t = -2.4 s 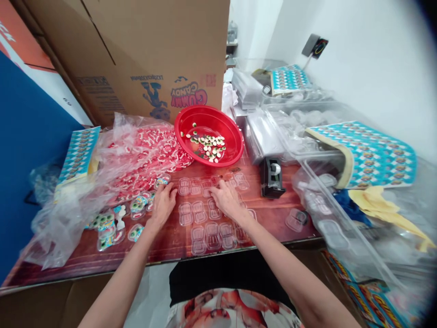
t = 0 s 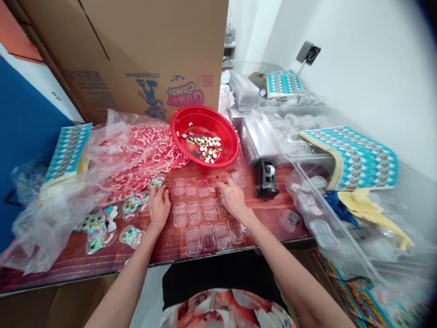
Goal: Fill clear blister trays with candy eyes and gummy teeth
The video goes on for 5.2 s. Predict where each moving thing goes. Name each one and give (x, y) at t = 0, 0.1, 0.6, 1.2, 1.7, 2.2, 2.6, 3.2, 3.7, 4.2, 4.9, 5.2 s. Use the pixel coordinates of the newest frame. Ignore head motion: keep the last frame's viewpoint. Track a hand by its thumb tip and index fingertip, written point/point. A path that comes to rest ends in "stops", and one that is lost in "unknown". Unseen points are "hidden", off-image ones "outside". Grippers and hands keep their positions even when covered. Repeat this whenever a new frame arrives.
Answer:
right hand: (224, 190)/(218, 186) (223, 190)/(217, 187) (222, 191)/(215, 188) (211, 196)/(207, 195) (195, 195)/(195, 196) (189, 198)/(183, 195) (188, 223)/(180, 216) (213, 223)/(206, 214) (231, 221)/(223, 211) (244, 216)/(235, 206) (255, 236)/(241, 227) (246, 243)/(232, 236)

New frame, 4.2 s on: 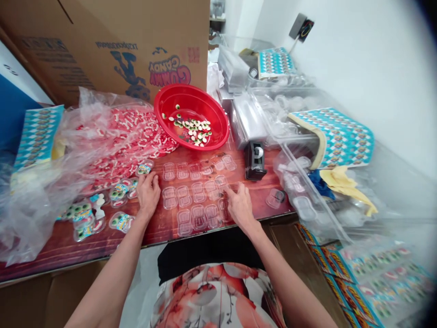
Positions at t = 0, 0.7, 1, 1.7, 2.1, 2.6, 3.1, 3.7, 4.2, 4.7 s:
clear blister tray: (275, 198) (275, 198) (275, 198) (275, 198) (275, 198) (271, 195) (266, 193) (246, 196) stops
left hand: (156, 177)/(158, 173) (156, 177)/(157, 173) (156, 177)/(157, 173) (155, 177)/(158, 173) (154, 177)/(156, 173) (168, 173)/(170, 169) unknown
right hand: (234, 196)/(225, 188) (244, 213)/(231, 206) (235, 220)/(222, 215) (210, 228)/(200, 225) (196, 234)/(188, 231) (266, 200)/(267, 193) (272, 202)/(268, 196) (258, 197)/(254, 198) (336, 200)/(328, 201) (335, 215)/(320, 208)

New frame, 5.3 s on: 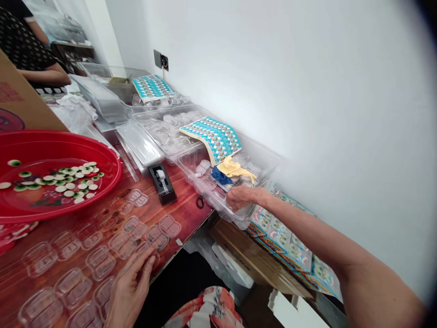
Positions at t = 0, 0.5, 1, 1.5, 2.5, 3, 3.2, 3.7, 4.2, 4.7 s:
clear blister tray: hidden hidden (165, 225) (125, 268) (121, 273) (118, 277) (118, 275) (143, 221) (148, 217) (148, 217)
clear blister tray: hidden hidden (164, 225) (121, 271) (116, 276) (112, 283) (112, 280) (45, 313) outside (8, 316)
left hand: (153, 260)/(156, 249) (150, 267)/(151, 256) (158, 241)/(162, 221) (131, 280)/(123, 249) (124, 285)/(119, 258) (119, 292)/(116, 261) (115, 293)/(113, 262) (48, 316)/(54, 292) outside outside
right hand: (234, 209)/(233, 206) (212, 186)/(213, 188) (172, 242)/(176, 249) (119, 275)/(126, 275) (114, 282)/(115, 283) (116, 287)/(115, 288) (117, 286)/(116, 286) (143, 218)/(144, 219) (155, 220)/(157, 219) (153, 201)/(156, 184)

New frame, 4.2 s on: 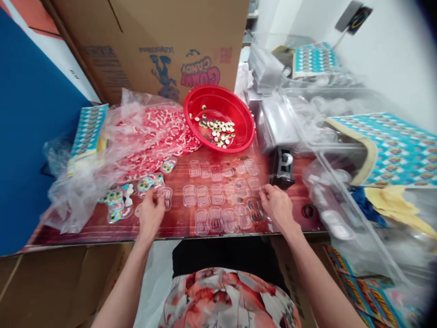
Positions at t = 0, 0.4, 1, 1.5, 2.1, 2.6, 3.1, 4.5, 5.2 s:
black tape dispenser: (283, 168) (283, 164) (296, 172) (302, 170) stops
clear blister tray: (165, 198) (180, 185) (182, 183) stops
handful of candy eyes: hidden hidden hidden hidden (203, 119) (203, 118) (204, 122) (246, 164) (247, 160)
handful of candy eyes: hidden hidden hidden (221, 138) (222, 135) (217, 126) (212, 128) (268, 166) (258, 160)
left hand: (162, 195)/(161, 192) (174, 184)/(170, 182) (176, 176)/(176, 174) (199, 116)/(203, 120) (196, 123)/(195, 129) (205, 110)/(207, 113) (203, 111)/(204, 115) (250, 161)/(250, 159) (248, 161)/(248, 161)
right hand: (262, 192)/(262, 193) (275, 177)/(288, 163) (290, 178)/(304, 167) (220, 146)/(224, 136) (225, 139)/(220, 135) (215, 136)/(215, 124) (210, 134)/(209, 126) (266, 158)/(265, 161) (257, 162)/(253, 157)

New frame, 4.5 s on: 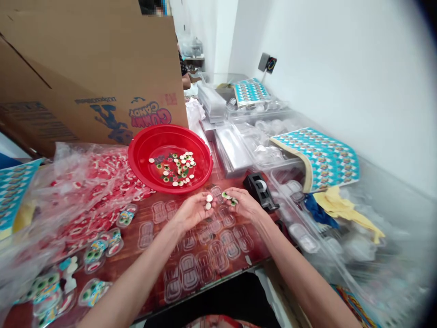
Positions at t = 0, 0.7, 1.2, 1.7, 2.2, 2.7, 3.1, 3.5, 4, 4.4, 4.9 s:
handful of candy eyes: (208, 201) (214, 191) (214, 189) (213, 189) (208, 193) (221, 208) (222, 210) (224, 211) (224, 212) (229, 217) (236, 223)
handful of candy eyes: (229, 199) (223, 188) (224, 188) (223, 188) (232, 191) (235, 205) (227, 208) (229, 211) (236, 215) (255, 229) (256, 234)
left hand: (211, 197)/(211, 195) (214, 192)/(215, 191) (212, 190)/(213, 187) (212, 190)/(215, 188) (210, 193)/(214, 191) (222, 213)/(226, 207) (221, 213)/(226, 206) (222, 213)/(227, 210) (224, 214)/(227, 213) (216, 218)/(223, 215) (244, 236)/(245, 236)
right hand: (225, 193)/(226, 194) (223, 191)/(218, 187) (219, 192)/(216, 186) (222, 189)/(216, 188) (228, 189)/(225, 187) (231, 204)/(230, 207) (228, 210)/(224, 213) (232, 212)/(228, 214) (233, 214)/(230, 217) (246, 218)/(245, 218) (250, 234)/(245, 233)

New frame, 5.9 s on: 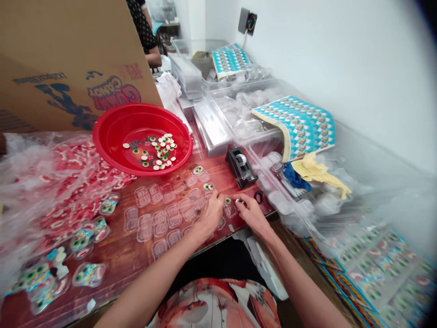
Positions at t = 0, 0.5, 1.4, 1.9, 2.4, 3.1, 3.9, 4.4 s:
handful of candy eyes: (216, 204) (204, 205) (190, 192) (184, 186) (195, 192) (202, 202) (209, 215) (212, 211)
handful of candy eyes: (241, 201) (215, 206) (206, 199) (195, 188) (206, 189) (207, 211) (215, 213) (218, 212)
left hand: (221, 201)/(226, 203) (212, 207)/(211, 204) (191, 193)/(194, 192) (188, 193)/(194, 189) (192, 193)/(196, 190) (198, 208)/(204, 207) (205, 216)/(212, 209) (212, 213)/(217, 210)
right hand: (235, 202)/(231, 199) (210, 208)/(204, 206) (209, 201)/(203, 200) (197, 195)/(191, 195) (201, 191)/(201, 191) (210, 211)/(205, 213) (216, 215)/(213, 214) (216, 209)/(216, 211)

